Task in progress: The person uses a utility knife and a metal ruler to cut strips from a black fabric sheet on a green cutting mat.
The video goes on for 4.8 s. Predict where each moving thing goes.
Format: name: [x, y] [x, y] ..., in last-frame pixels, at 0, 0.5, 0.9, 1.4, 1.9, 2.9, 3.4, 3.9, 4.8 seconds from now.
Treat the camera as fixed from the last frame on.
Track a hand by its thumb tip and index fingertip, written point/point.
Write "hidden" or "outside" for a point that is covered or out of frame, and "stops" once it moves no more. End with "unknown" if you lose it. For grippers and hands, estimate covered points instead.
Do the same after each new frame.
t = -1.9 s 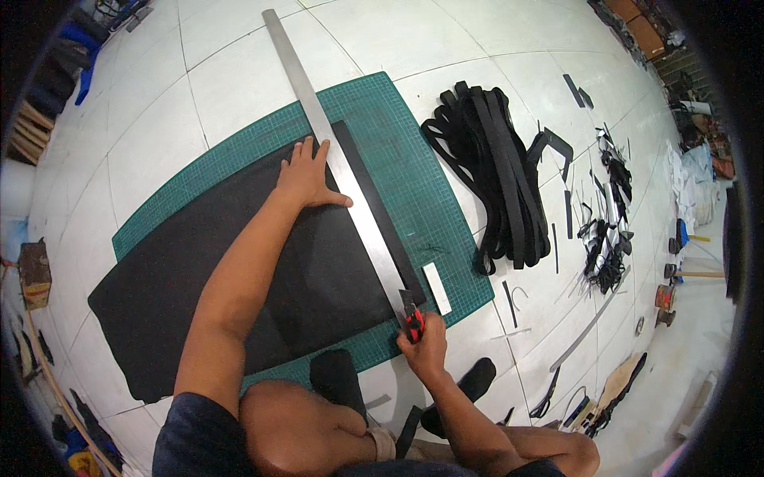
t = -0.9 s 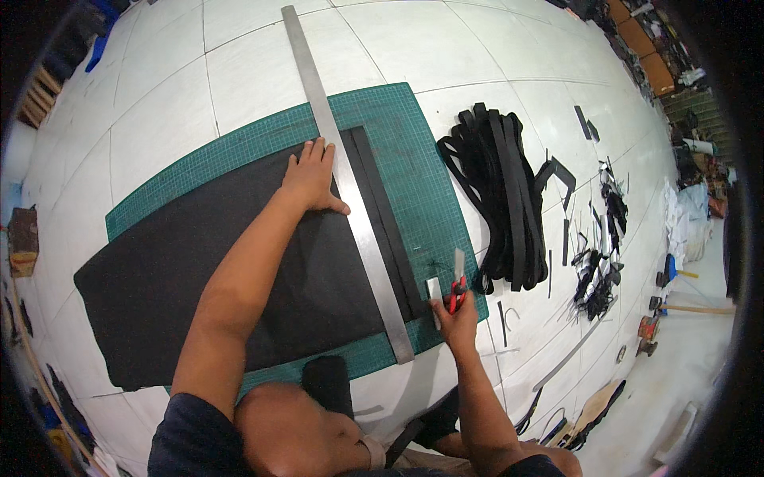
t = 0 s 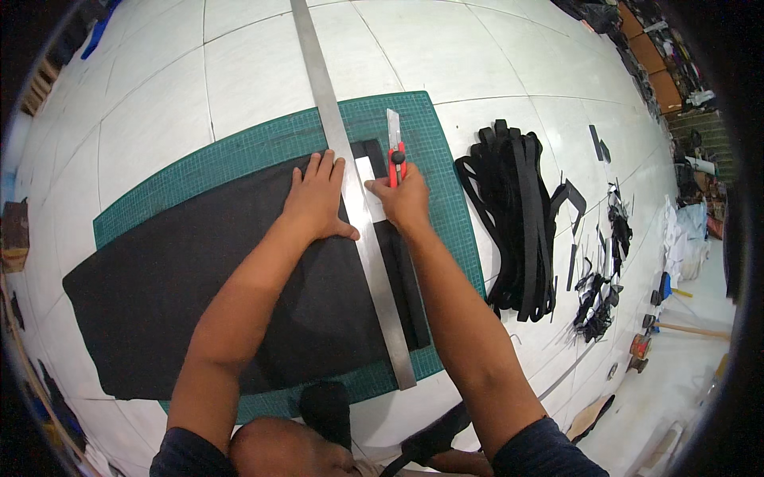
red utility knife: [396, 155] [386, 157] [464, 287] [439, 350] [439, 352] [359, 163] [385, 250] [432, 341] [374, 216]
long metal ruler: [355, 199] [356, 199] [361, 235] [355, 234] [356, 234] [357, 230] [361, 227] [351, 229] [359, 230]
small white spacer strip: [369, 187] [370, 185] [430, 312] [417, 365] [418, 367] [441, 395] stops
right hand: [369, 185]/[392, 177] [364, 186]/[389, 176] [425, 304]/[443, 297] [415, 362]/[430, 354] [416, 362]/[430, 356] [359, 191]/[371, 180] [390, 281]/[397, 266] [434, 367]/[443, 359] [381, 249]/[388, 235]

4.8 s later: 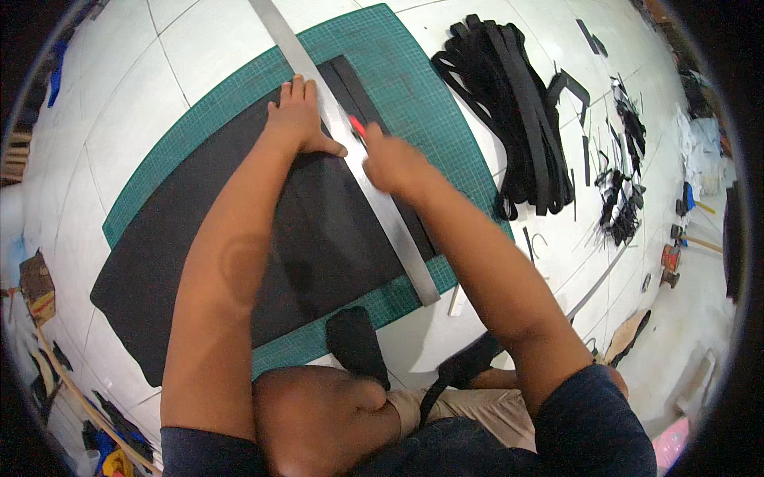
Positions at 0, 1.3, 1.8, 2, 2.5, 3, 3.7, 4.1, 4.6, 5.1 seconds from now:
red utility knife: [358, 128] [415, 272] [492, 245] [477, 170] [340, 61] [353, 63] [347, 65] [394, 74] [466, 250] [448, 250]
long metal ruler: [349, 147] [329, 128] [333, 133] [328, 133] [328, 120] [325, 118] [326, 122] [328, 127] [343, 164] [340, 161]
small white spacer strip: [457, 302] [457, 302] [471, 276] [437, 219] [325, 103] [320, 101] [323, 100] [341, 121] [437, 291] [434, 293]
left hand: [338, 156]/[309, 79] [330, 152]/[303, 90] [333, 154]/[300, 86] [330, 160]/[295, 89] [336, 160]/[302, 90] [335, 161]/[302, 91] [330, 162]/[300, 91] [331, 160]/[300, 90] [321, 153]/[293, 83] [319, 151]/[290, 82]
right hand: [373, 159]/[377, 144] [410, 299]/[425, 282] [460, 266]/[482, 260] [435, 195]/[462, 177] [322, 91]/[340, 83] [327, 94]/[353, 84] [327, 98]/[351, 85] [359, 115]/[382, 101] [436, 275]/[450, 265] [425, 274]/[440, 263]

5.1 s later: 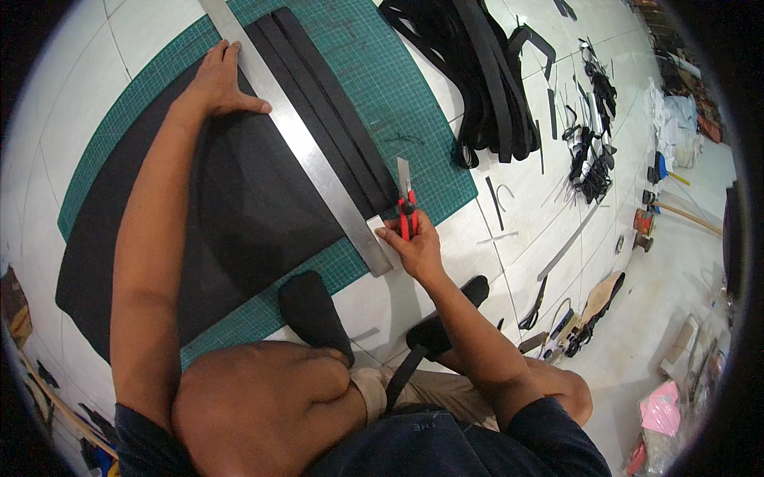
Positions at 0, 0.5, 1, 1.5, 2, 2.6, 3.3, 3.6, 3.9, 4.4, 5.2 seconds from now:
red utility knife: [406, 205] [403, 207] [439, 186] [261, 44] [266, 64] [375, 197] [254, 41] [276, 73] [383, 241] [494, 221] [508, 209]
long metal ruler: [284, 118] [285, 118] [276, 103] [272, 104] [269, 106] [270, 106] [272, 105] [275, 105] [282, 109] [272, 98] [270, 101]
small white spacer strip: [383, 241] [381, 242] [409, 246] stops
small bunch of black fabric strips: [331, 110] [331, 110] [331, 110] [331, 110] [331, 110] [331, 110] [331, 110] [331, 110] [331, 110] [331, 110] [353, 92]
right hand: [382, 232]/[397, 219] [380, 231]/[393, 220] [411, 205]/[432, 195] [270, 75]/[282, 60] [284, 91]/[291, 79] [385, 231]/[398, 222] [256, 64]/[271, 54] [292, 102]/[300, 90] [400, 269]/[402, 257] [504, 250]/[513, 239] [519, 232]/[524, 220]

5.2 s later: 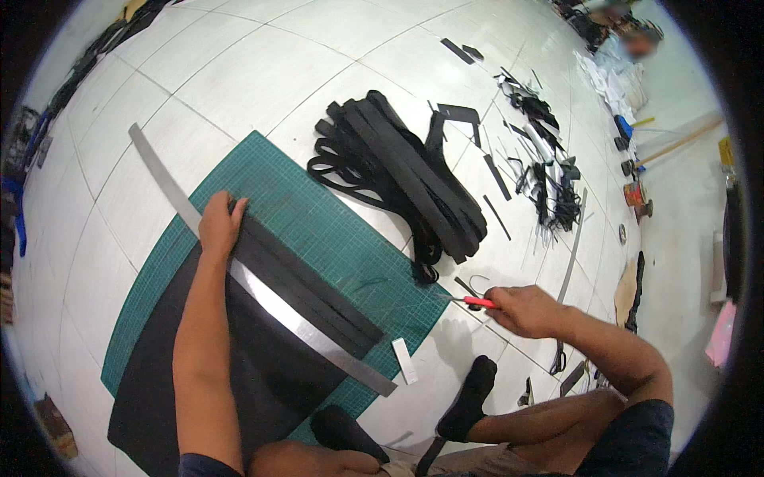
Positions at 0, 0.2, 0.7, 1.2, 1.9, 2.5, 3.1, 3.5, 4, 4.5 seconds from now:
red utility knife: [476, 302] [505, 282] [492, 161] [518, 194] [496, 173] [502, 172] [419, 263] [360, 358] [358, 372] [317, 320]
small bunch of black fabric strips: [301, 284] [310, 287] [658, 247] [418, 182] [435, 187] [436, 150] hidden hidden hidden hidden
large pile of black fabric strips: [403, 176] [403, 176] [403, 176] [403, 176] [411, 177] [428, 144] [421, 147] stops
left hand: [246, 200]/[231, 203] [252, 202]/[232, 202] [613, 164]/[591, 135] [381, 93]/[359, 92] [402, 150]/[385, 171] [401, 148]/[371, 168] [217, 293]/[194, 269] [223, 257]/[203, 243] [215, 258]/[196, 238] [212, 235]/[202, 211]
right hand: [492, 317]/[494, 303] [510, 305]/[516, 289] [490, 155]/[470, 160] [511, 195]/[505, 202] [489, 182]/[486, 187] [493, 182]/[492, 183] [430, 299]/[431, 271] [365, 379]/[372, 360] [356, 389]/[363, 369] [325, 345]/[334, 328]

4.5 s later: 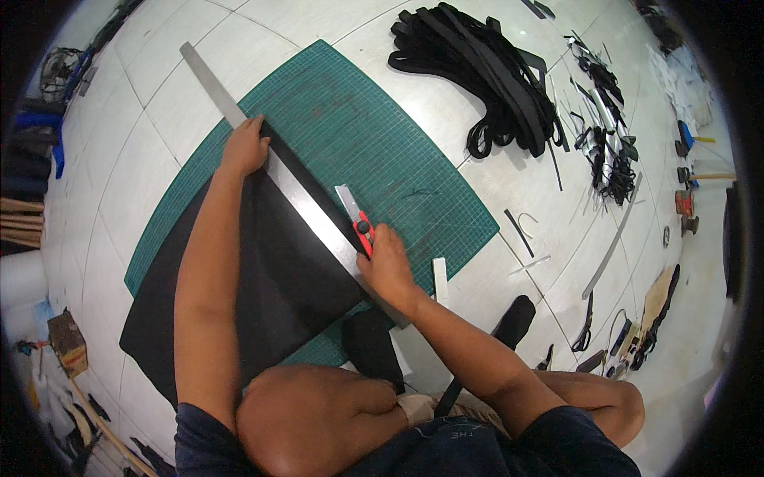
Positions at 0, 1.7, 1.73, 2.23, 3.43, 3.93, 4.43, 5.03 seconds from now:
red utility knife: [361, 227] [470, 159] [470, 159] [473, 159] [504, 202] [459, 163] [467, 164] [467, 160]
long metal ruler: [290, 188] [376, 125] [374, 126] [378, 127] [396, 120] stops
black fabric sheet: [257, 268] [329, 197] [328, 197] [329, 196] [325, 212] [299, 220] [292, 222] [290, 221]
left hand: [267, 135]/[261, 112] [344, 61]/[341, 59] [345, 60]/[342, 58] [345, 59]/[342, 52] [284, 121]/[268, 107] [217, 329]/[202, 327] [235, 369]/[223, 371] [236, 373]/[223, 375]
right hand: [364, 254]/[376, 237] [451, 183]/[467, 173] [451, 182]/[467, 172] [458, 181]/[475, 172] [484, 213]/[499, 210] [456, 190]/[472, 177] [458, 191]/[472, 169] [456, 187]/[470, 166]

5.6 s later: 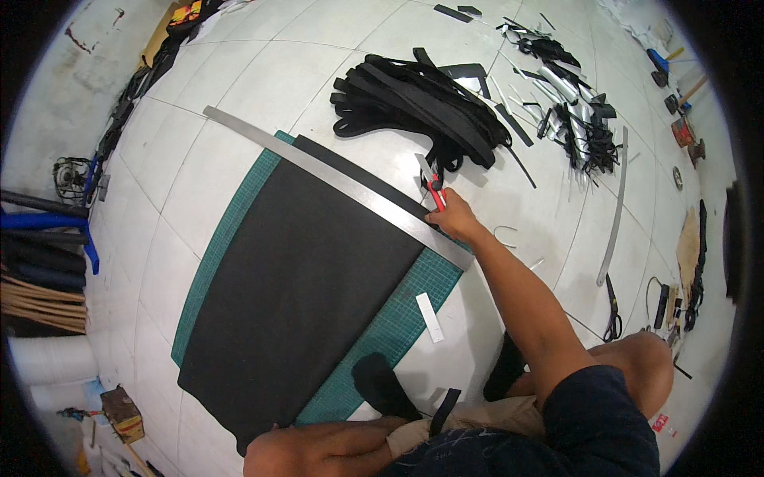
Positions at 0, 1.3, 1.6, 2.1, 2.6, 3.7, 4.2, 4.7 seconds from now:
red utility knife: [434, 188] [460, 128] [463, 176] [439, 239] [468, 254] [321, 115] [305, 126] [313, 130]
long metal ruler: [345, 185] [345, 185] [345, 185] [329, 183] [347, 194] [341, 180] [329, 172] [337, 179]
small white spacer strip: [430, 317] hidden hidden hidden hidden [312, 154] [302, 159] [326, 151]
left hand: [275, 428]/[264, 431] [312, 362]/[290, 346] [304, 362]/[277, 350] [286, 235]/[263, 211] [334, 195]/[295, 164] [334, 183]/[299, 161] [291, 170]/[298, 174] [332, 184]/[297, 159]
right hand: [429, 218]/[440, 200] [481, 168]/[478, 134] [468, 213]/[479, 184] [438, 265]/[451, 245] [463, 278]/[475, 262] [302, 140]/[319, 133] [308, 141]/[307, 130] [314, 148]/[325, 141]

